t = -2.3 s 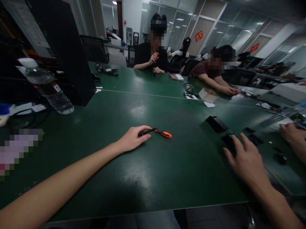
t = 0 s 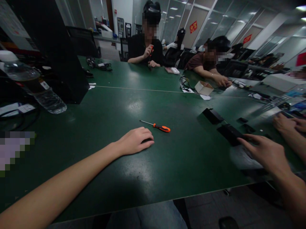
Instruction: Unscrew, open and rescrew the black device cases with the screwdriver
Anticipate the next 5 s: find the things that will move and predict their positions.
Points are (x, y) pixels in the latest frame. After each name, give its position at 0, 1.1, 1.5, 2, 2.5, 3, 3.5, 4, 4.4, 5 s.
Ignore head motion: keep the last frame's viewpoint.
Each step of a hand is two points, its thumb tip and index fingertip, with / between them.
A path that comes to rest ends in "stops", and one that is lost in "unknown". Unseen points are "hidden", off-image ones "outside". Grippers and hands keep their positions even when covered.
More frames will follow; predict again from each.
orange and black screwdriver: (158, 127) (158, 127) (158, 127) (158, 127) (158, 127) (158, 127) (157, 125) (171, 101) (173, 115) (171, 113)
black case with green circuit board: (212, 116) (212, 116) (212, 116) (212, 116) (210, 116) (153, 139) stops
flat black case lid: (215, 114) (215, 114) (215, 114) (215, 114) (211, 112) (153, 136) stops
left hand: (153, 143)/(153, 143) (153, 144)/(152, 144) (153, 142)/(152, 144) (152, 141)/(152, 143) (152, 140)/(153, 142) (152, 144)/(155, 128) (155, 144)/(158, 133) (155, 144)/(159, 135) (155, 144)/(158, 134) (154, 142)/(156, 131)
right hand: (239, 138)/(243, 137) (237, 123)/(235, 125) (232, 120)/(228, 126) (232, 117)/(229, 125) (208, 117)/(214, 116) (159, 148)/(161, 144) (160, 128)/(159, 126) (171, 107)/(170, 100) (170, 121)/(173, 114) (168, 114)/(170, 117)

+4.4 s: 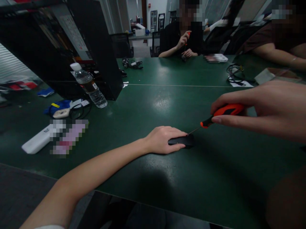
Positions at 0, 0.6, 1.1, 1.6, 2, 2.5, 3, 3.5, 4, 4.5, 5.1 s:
orange and black screwdriver: (215, 117) (215, 114) (210, 112) (205, 112) (204, 113) (203, 110) (198, 122) (195, 122) (195, 123) (194, 126) (199, 126)
black case with green circuit board: (182, 142) (182, 140) (182, 139) (181, 139) (181, 139) (180, 138) (180, 139) (181, 139) (188, 141) (187, 139) (187, 139)
flat black case lid: (182, 139) (182, 137) (182, 137) (181, 136) (181, 136) (181, 136) (181, 137) (181, 137) (184, 137) (188, 136) (188, 136)
left hand: (184, 147)/(189, 137) (184, 145)/(187, 133) (184, 145)/(186, 132) (183, 145)/(186, 132) (183, 145)/(186, 131) (182, 145)/(182, 133) (182, 145)/(181, 133) (183, 145)/(181, 134) (180, 138)/(182, 139) stops
right hand: (211, 125)/(214, 116) (208, 115)/(210, 119) (200, 112)/(205, 117) (199, 113)/(191, 114) (196, 118)/(189, 115) (196, 115)/(185, 109) (193, 124)/(189, 127) (189, 125)/(183, 128) (185, 125)/(182, 121) (187, 121)/(189, 114) (195, 124)/(191, 128)

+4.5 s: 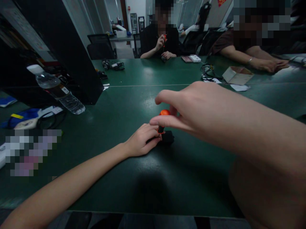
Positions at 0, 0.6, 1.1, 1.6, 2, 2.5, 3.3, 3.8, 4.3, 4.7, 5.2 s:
orange and black screwdriver: (162, 126) (163, 126) (186, 127) (197, 122) (192, 120) (191, 121) (190, 122) (193, 127) (194, 129) (185, 133) (192, 132)
black case with green circuit board: (165, 138) (165, 138) (162, 138) (155, 136) stops
flat black case lid: (166, 135) (166, 135) (162, 136) (156, 134) stops
left hand: (159, 139)/(160, 140) (160, 140)/(161, 140) (164, 146)/(166, 131) (158, 142)/(158, 131) (158, 142)/(158, 131) (158, 142)/(159, 131) (158, 142)/(159, 131) (158, 142)/(159, 131) (158, 142)/(159, 131) (158, 141)/(158, 130) (161, 142)/(160, 131)
right hand: (156, 121)/(160, 115) (163, 124)/(162, 128) (175, 129)/(184, 131) (195, 125)/(192, 128) (190, 124)/(187, 126) (190, 124)/(186, 126) (187, 124)/(188, 126) (188, 131)/(200, 127) (189, 133)/(200, 131) (185, 130)/(201, 139) (187, 138)/(195, 134)

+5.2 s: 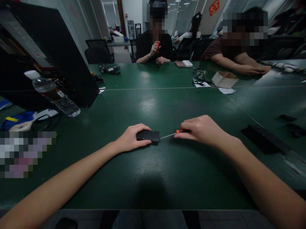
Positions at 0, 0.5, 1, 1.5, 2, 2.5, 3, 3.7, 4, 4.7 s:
orange and black screwdriver: (180, 132) (170, 136) (163, 132) (164, 132) (162, 130) (161, 129) (161, 130) (160, 129) (152, 149) (152, 149)
black case with green circuit board: (148, 137) (148, 137) (149, 139) (150, 139) (149, 139) (149, 139) (149, 139) (146, 136) (143, 137) (236, 112)
flat black case lid: (148, 135) (148, 134) (148, 135) (148, 134) (147, 134) (147, 134) (147, 133) (138, 119) (137, 119) (152, 131)
left hand: (151, 142)/(151, 132) (151, 141)/(152, 131) (152, 142)/(152, 132) (145, 142)/(148, 131) (145, 141)/(148, 130) (145, 141)/(148, 130) (145, 139)/(148, 129) (135, 115)/(139, 124) (136, 114)/(138, 122) (149, 136)/(152, 130)
right hand: (174, 137)/(183, 134) (167, 140)/(166, 137) (165, 135)/(161, 131) (168, 135)/(162, 130) (166, 133)/(160, 128) (164, 133)/(158, 129) (165, 134)/(159, 129) (162, 135)/(159, 127) (143, 146)/(142, 132) (229, 113)/(245, 113)

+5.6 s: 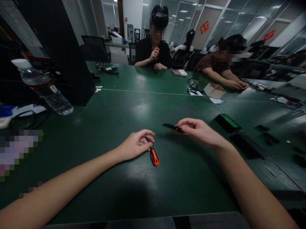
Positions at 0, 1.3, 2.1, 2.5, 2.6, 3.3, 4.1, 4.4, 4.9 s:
orange and black screwdriver: (153, 153) (153, 153) (153, 153) (153, 153) (153, 153) (155, 151) (147, 126) (157, 109) (161, 113)
black case with green circuit board: (248, 146) (248, 146) (248, 146) (248, 146) (248, 146) (245, 146) (143, 141) (146, 137) (147, 138)
flat black case lid: (250, 143) (250, 143) (250, 143) (250, 143) (250, 143) (246, 141) (143, 138) (146, 134) (147, 135)
flat black case lid: (173, 128) (226, 121) (227, 118) (225, 118) (226, 118) (235, 124) stops
left hand: (153, 146)/(155, 137) (151, 146)/(155, 146) (151, 145)/(155, 148) (152, 145)/(155, 149) (153, 145)/(155, 149) (150, 148)/(154, 147) (144, 130)/(146, 126) (150, 141)/(152, 129) (150, 141)/(152, 131)
right hand: (180, 128)/(177, 127) (229, 121)/(229, 121) (219, 113)/(222, 116) (220, 113)/(222, 116) (219, 113)/(220, 117) (245, 144)/(255, 145) (143, 131)/(144, 124) (152, 107)/(158, 109) (156, 110)/(160, 112)

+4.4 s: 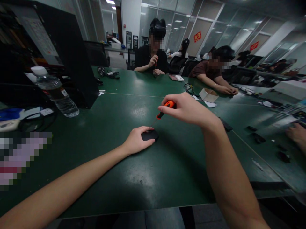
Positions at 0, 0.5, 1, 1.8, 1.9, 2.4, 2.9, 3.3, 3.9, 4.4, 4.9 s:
orange and black screwdriver: (163, 111) (165, 115) (164, 116) (163, 119) (163, 119) (160, 124) (159, 125) (159, 124) (157, 123) (157, 124) (154, 130)
left hand: (154, 141)/(155, 130) (155, 141)/(155, 132) (154, 141)/(156, 132) (151, 142)/(153, 133) stops
right hand: (158, 110)/(162, 112) (161, 112)/(164, 114) (160, 113)/(163, 115) (163, 122)/(157, 119) (162, 120)/(158, 120) (161, 125)/(157, 127) (162, 126)/(158, 128) (161, 126)/(158, 127) (157, 124)/(147, 123) (151, 121)/(148, 122) (151, 123)/(156, 125)

